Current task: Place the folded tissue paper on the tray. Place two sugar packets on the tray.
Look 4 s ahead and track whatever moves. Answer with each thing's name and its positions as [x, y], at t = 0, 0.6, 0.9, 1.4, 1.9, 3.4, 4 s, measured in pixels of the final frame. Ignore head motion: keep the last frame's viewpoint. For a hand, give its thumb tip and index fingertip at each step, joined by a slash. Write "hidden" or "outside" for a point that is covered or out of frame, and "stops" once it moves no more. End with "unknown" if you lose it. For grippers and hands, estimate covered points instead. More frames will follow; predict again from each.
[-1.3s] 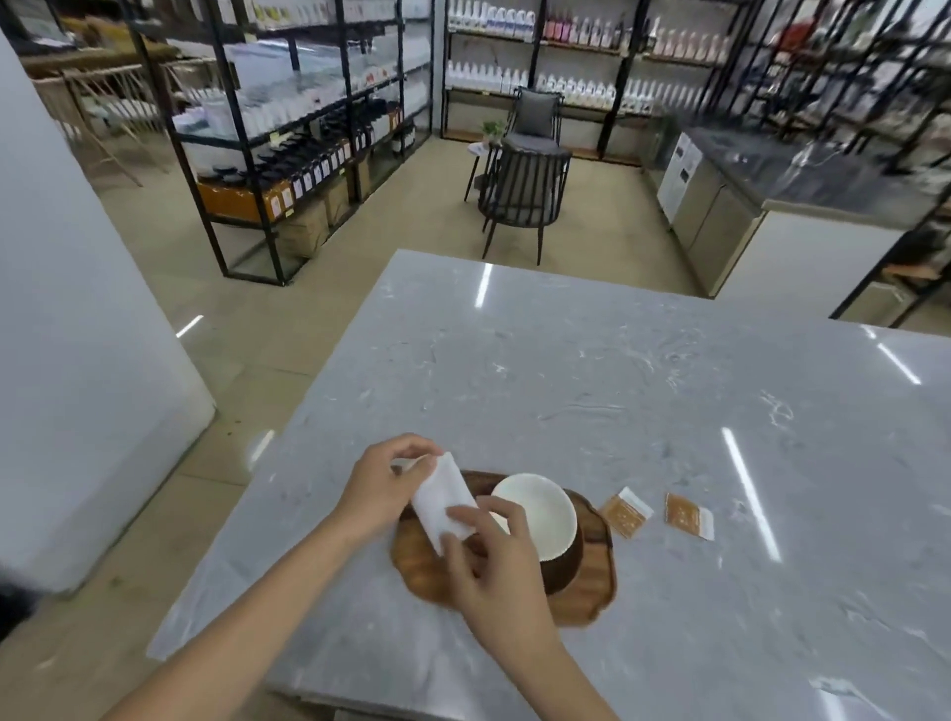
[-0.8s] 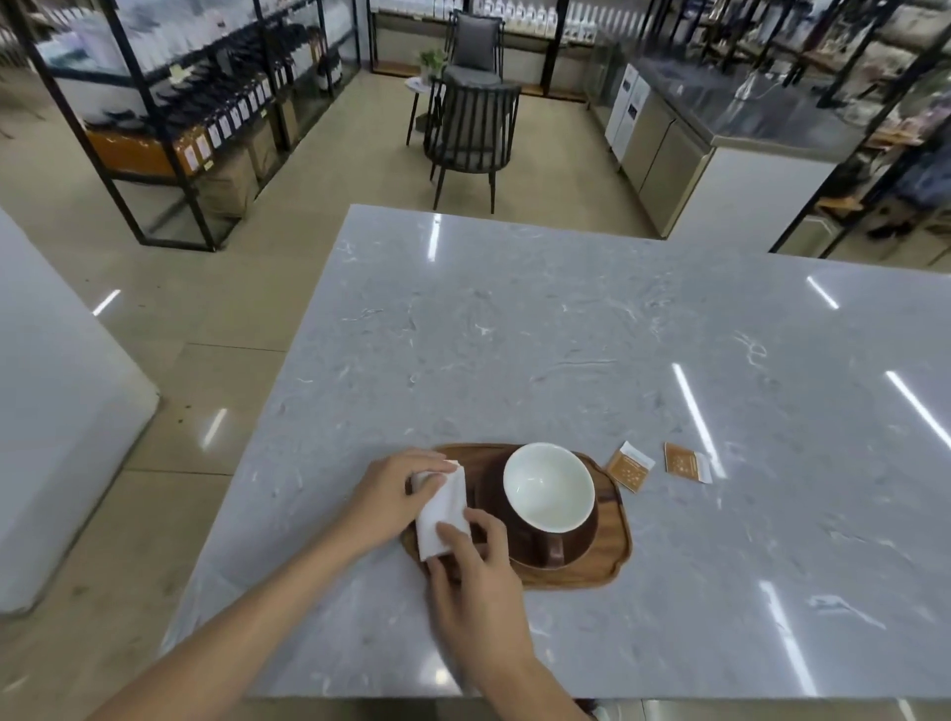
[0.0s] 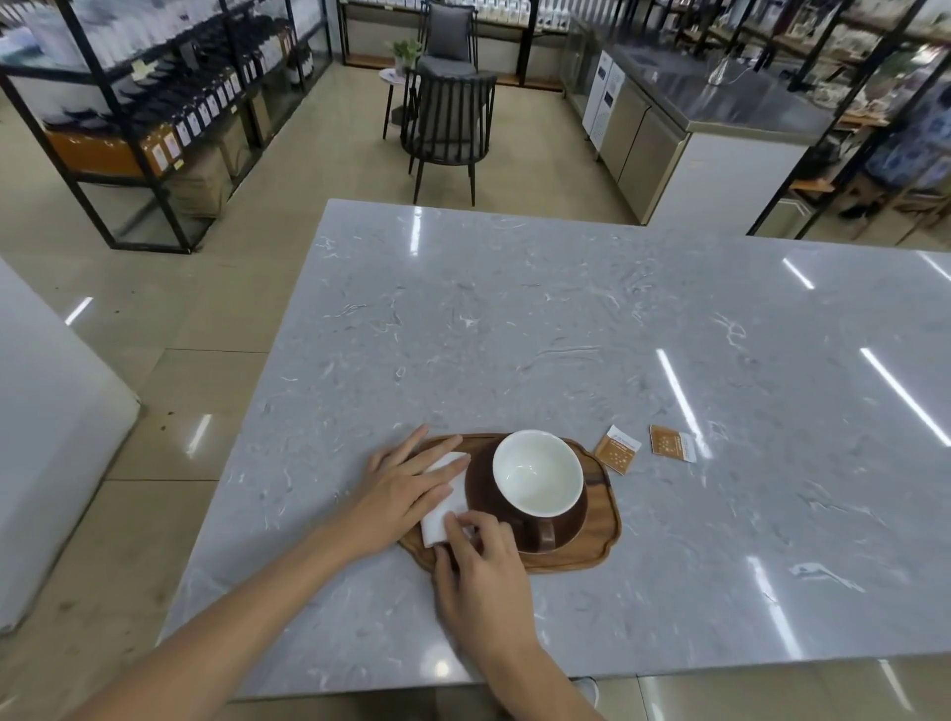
orange and white sugar packet: [617, 449] [617, 449] [617, 449] [616, 449] [624, 419] [710, 452] [654, 495]
orange and white sugar packet: [672, 444] [672, 444] [672, 444] [672, 444] hidden [714, 447] [646, 489]
left hand: [446, 486]/[468, 456] [478, 403]/[494, 391] [571, 395]/[575, 391] [608, 431]/[602, 419] [621, 421]/[618, 415] [703, 445]/[705, 428] [641, 513]/[632, 501]
right hand: [443, 556]/[448, 530] [616, 445]/[603, 436] [657, 439]/[658, 433] [615, 450]/[635, 442] [643, 426]/[647, 409] [729, 456]/[712, 404] [664, 474]/[658, 481]

